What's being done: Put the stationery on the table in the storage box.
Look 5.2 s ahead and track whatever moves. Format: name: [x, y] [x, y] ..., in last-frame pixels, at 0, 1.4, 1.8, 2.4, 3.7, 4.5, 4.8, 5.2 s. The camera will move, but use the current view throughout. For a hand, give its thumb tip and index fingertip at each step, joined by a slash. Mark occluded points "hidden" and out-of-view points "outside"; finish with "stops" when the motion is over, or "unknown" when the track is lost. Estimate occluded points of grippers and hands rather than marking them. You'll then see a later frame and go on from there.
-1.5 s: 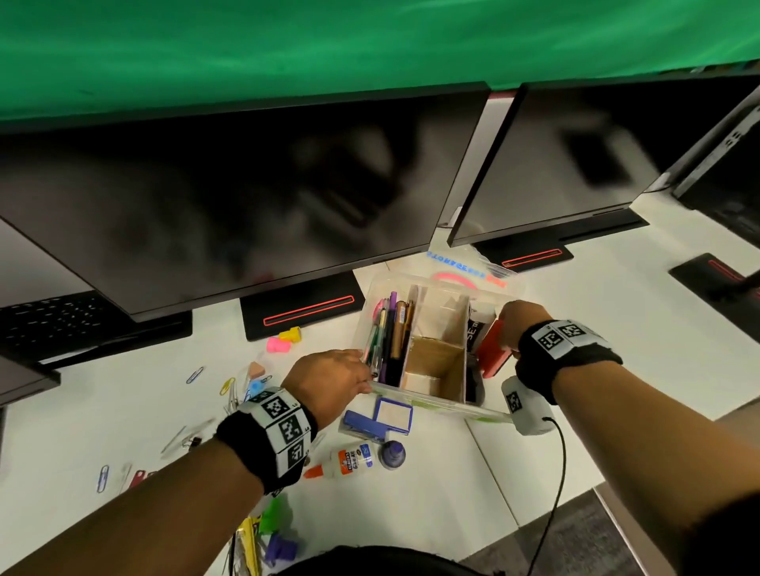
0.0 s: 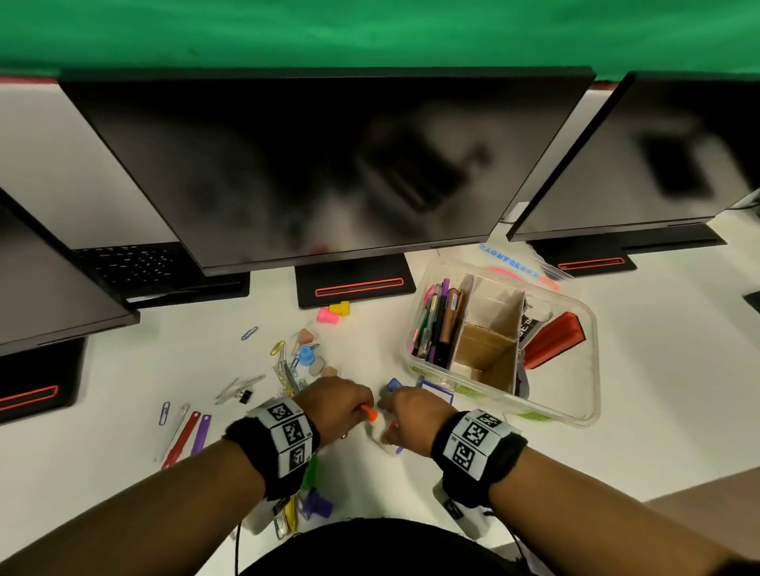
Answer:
clear plastic storage box: [499, 340] [499, 340] [499, 340] [499, 340] [479, 336] stops
white glue bottle with orange cap: [380, 426] [540, 372] [538, 368] stops
small purple ink bottle: [431, 437] [431, 437] [431, 437] [428, 438] hidden [531, 393] stops
small blue stapler: [392, 386] [392, 386] [392, 386] [392, 386] [392, 386] [427, 415] [541, 342] [508, 370]
left hand: [372, 406]/[369, 408] [417, 354]/[424, 352] [416, 354]/[422, 353] [414, 355]/[416, 357] [388, 339]/[398, 340] stops
right hand: [383, 434]/[381, 408] [551, 365]/[553, 351] [547, 359]/[537, 355] [433, 428]/[427, 425] [504, 364]/[504, 366] [421, 398]/[425, 400] [555, 308]/[545, 313] [507, 345]/[508, 350]

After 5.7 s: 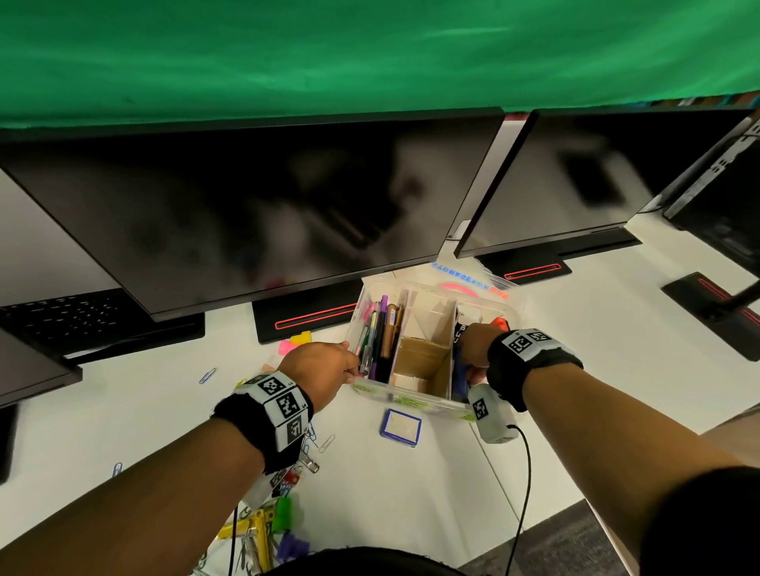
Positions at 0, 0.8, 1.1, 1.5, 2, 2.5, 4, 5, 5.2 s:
blue-rimmed stamp pad: [400, 426] [400, 426] [390, 417] [394, 451] [469, 320] hidden [459, 328] stops
purple cap eraser: [292, 546] [292, 546] [292, 546] [292, 546] [292, 546] [292, 546] [292, 546] [312, 467] [315, 453]
left hand: [352, 366]/[362, 365] [349, 366]/[361, 364] [355, 366]/[361, 364] [355, 368]/[360, 367] [353, 369]/[360, 365] [349, 371]/[359, 368] [219, 450]/[234, 444] [259, 411]/[277, 393] [275, 401]/[293, 379]
right hand: [463, 373]/[458, 377] [424, 384]/[420, 395] [400, 445]/[382, 424] [400, 457]/[395, 437] [458, 324]/[472, 315] [473, 352]/[471, 331] [293, 476]/[283, 465] [308, 471]/[301, 473] [306, 462]/[297, 461]

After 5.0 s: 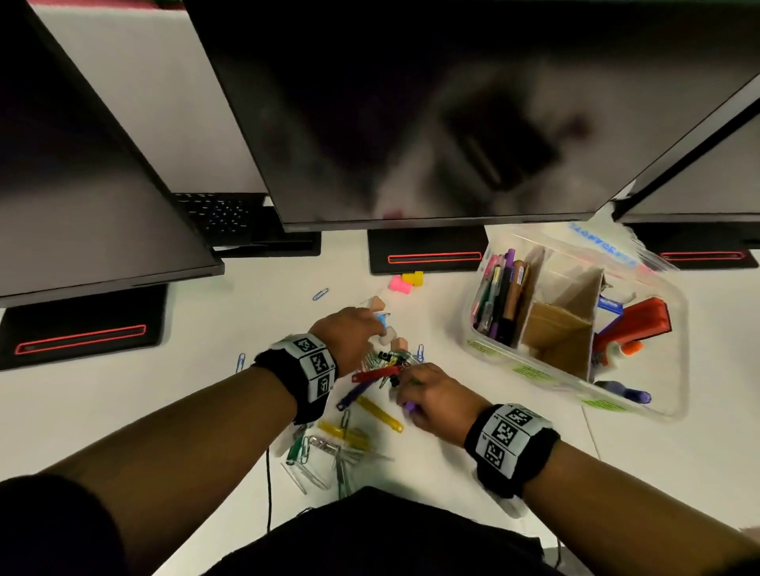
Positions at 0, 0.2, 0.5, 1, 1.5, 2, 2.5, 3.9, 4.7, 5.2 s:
purple cap eraser: [411, 407] [424, 396] [453, 379] [557, 339] [531, 340] stops
light blue cap eraser: [381, 319] hidden hidden hidden hidden hidden [523, 356] stops
pink cap eraser: [399, 285] [399, 285] [399, 285] [399, 285] [399, 285] [399, 285] [399, 285] [399, 285] [438, 270] [471, 258]
yellow cap eraser: [413, 278] [413, 278] [413, 278] [413, 278] [413, 278] [413, 278] [413, 278] [413, 278] [449, 262] [479, 248]
tan cap eraser: [376, 303] [376, 303] [376, 303] [376, 303] [376, 303] [376, 303] hidden [539, 328] [529, 341] [529, 341]
left hand: [370, 341]/[387, 328] [383, 335]/[402, 317] [386, 340]/[398, 326] [391, 345]/[398, 333] [439, 335]/[451, 317] [557, 356]/[573, 340] [392, 287]/[404, 283] [547, 325]/[568, 310] [410, 308]/[430, 282] [476, 260]/[494, 234]
right hand: [410, 412]/[401, 410] [416, 405]/[405, 401] [444, 383]/[427, 373] [543, 346]/[538, 313] [568, 358]/[561, 347] [583, 360]/[566, 343] [578, 363]/[566, 354] [581, 358]/[568, 342] [564, 384]/[561, 381] [559, 384]/[559, 374]

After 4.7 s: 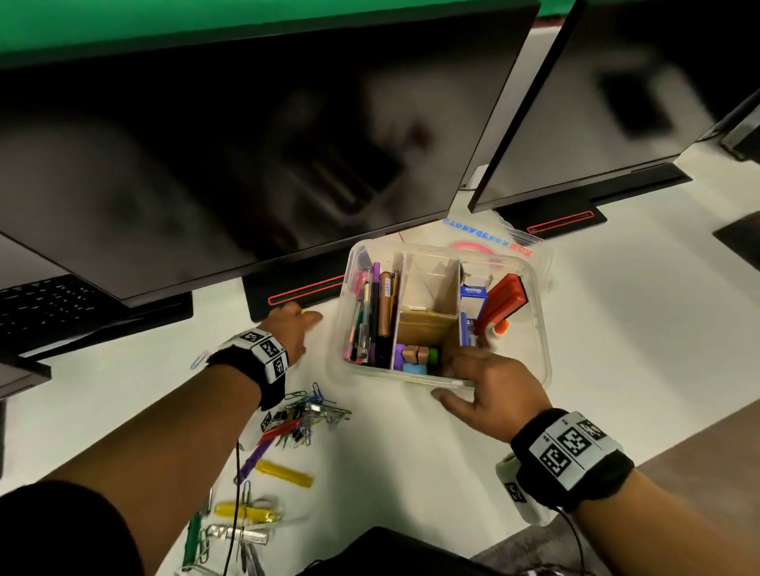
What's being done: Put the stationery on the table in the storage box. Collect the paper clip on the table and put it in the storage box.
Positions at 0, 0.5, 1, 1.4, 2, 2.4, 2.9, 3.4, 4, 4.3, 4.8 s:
clear plastic storage box: [442, 315] [438, 313] [440, 317] [431, 315] [420, 314] stops
pink cap eraser: [304, 307] [320, 290] hidden hidden hidden hidden hidden hidden hidden hidden hidden
yellow cap eraser: [314, 295] [329, 278] [442, 352] hidden hidden hidden hidden hidden hidden hidden hidden
red paper fastener bar: [143, 484] [143, 484] [143, 484] [143, 484] [143, 484] [143, 484] hidden hidden hidden hidden [184, 405]
purple paper fastener bar: [162, 484] [162, 484] [162, 484] [162, 484] [162, 484] [162, 484] [187, 488] hidden hidden hidden [190, 426]
red paper fastener bar: [280, 430] [280, 430] [280, 430] [280, 430] [280, 430] [280, 430] [280, 430] [280, 430] [280, 430] [280, 430] [266, 436]
green paper fastener bar: [191, 540] [191, 540] [191, 540] [191, 540] [191, 540] [191, 540] [191, 540] [191, 512] [201, 485] [206, 471] [181, 434]
left hand: [301, 346]/[317, 313] [329, 291]/[341, 260] [439, 358]/[456, 335] [345, 348]/[361, 347] [182, 427]/[204, 412] [122, 528]/[113, 476] [178, 521]/[175, 468] [196, 539]/[208, 463] [211, 471]/[233, 447] [204, 459]/[225, 429] [183, 423]/[173, 388]
right hand: [438, 392]/[443, 386] [441, 390]/[440, 379] [457, 391]/[463, 384] [445, 381]/[451, 374] [356, 394]/[363, 397] [331, 433]/[337, 400] [271, 475]/[270, 471] [269, 490]/[262, 470] [383, 350]/[388, 345] [333, 384]/[336, 387] [293, 457]/[266, 449]

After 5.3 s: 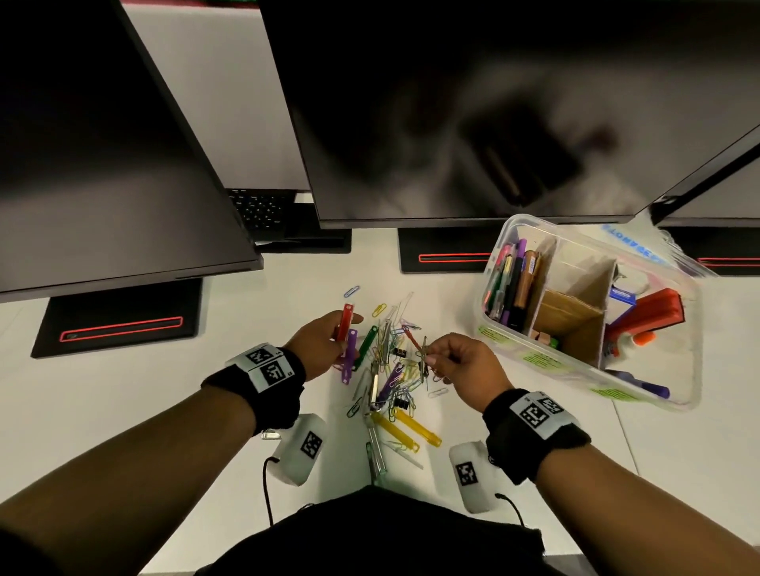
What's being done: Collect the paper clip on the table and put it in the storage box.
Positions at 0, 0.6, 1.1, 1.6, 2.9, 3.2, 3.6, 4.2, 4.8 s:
red paper fastener bar: [344, 323] [388, 311] [354, 339] [376, 359] [347, 321] [341, 314] [345, 306] [375, 264] hidden
purple paper fastener bar: [349, 355] hidden hidden hidden hidden hidden hidden hidden [552, 255]
red paper fastener bar: [414, 342] [443, 342] [463, 387] [463, 383] [463, 383] [457, 375] [459, 378] [464, 385] [536, 343]
left hand: [341, 342]/[360, 322] [384, 331]/[403, 321] [369, 355]/[350, 362] [377, 378]/[368, 364] [352, 320]/[354, 340] [350, 314]/[352, 332] [361, 308]/[366, 321] [394, 269]/[403, 282] [580, 261]/[575, 273]
right hand: [427, 358]/[427, 360] [451, 354]/[446, 353] [456, 358]/[466, 373] [493, 375]/[483, 366] [484, 379]/[476, 373] [462, 378]/[463, 376] [456, 380]/[458, 383] [421, 330]/[427, 340] [590, 303]/[588, 325]

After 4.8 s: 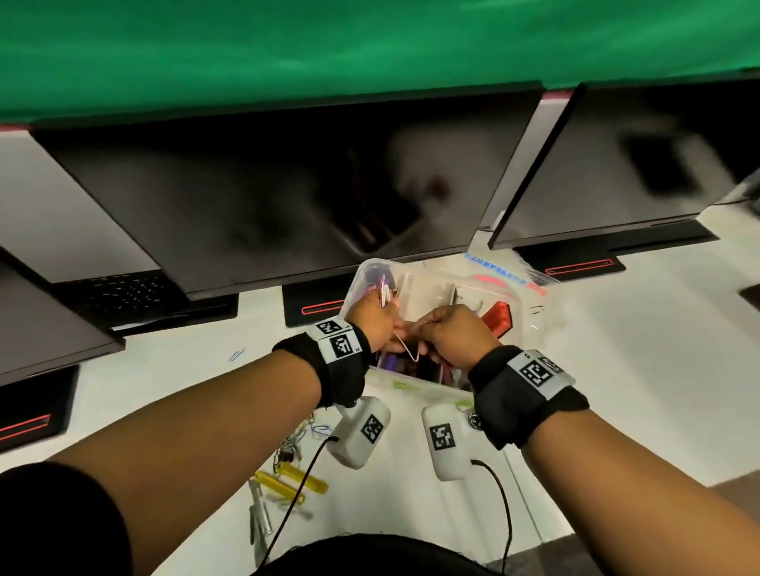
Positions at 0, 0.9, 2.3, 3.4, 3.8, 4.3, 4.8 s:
purple paper fastener bar: [384, 291] [420, 303] hidden hidden hidden hidden hidden
red paper fastener bar: [366, 370] [446, 309] hidden hidden hidden hidden hidden
yellow paper fastener bar: [303, 477] [303, 477] [303, 477] [288, 451] [291, 452] [286, 452] hidden
yellow paper fastener bar: [279, 487] [279, 487] [279, 487] [279, 487] [277, 463] [275, 466] [285, 484]
silver fastener prong strips: [259, 517] [259, 517] [259, 517] [260, 503] [229, 505] [228, 506] [242, 506]
left hand: [400, 292]/[405, 303] [416, 302]/[419, 289] [269, 426]/[274, 425] [241, 493]/[247, 484] [211, 484]/[238, 470] [198, 508]/[214, 500] [223, 501]/[229, 493]
right hand: [408, 327]/[411, 346] [445, 289]/[442, 287] [300, 423]/[297, 424] [299, 460]/[283, 446] [290, 452]/[294, 452] [288, 455]/[289, 458] [260, 514]/[276, 481]

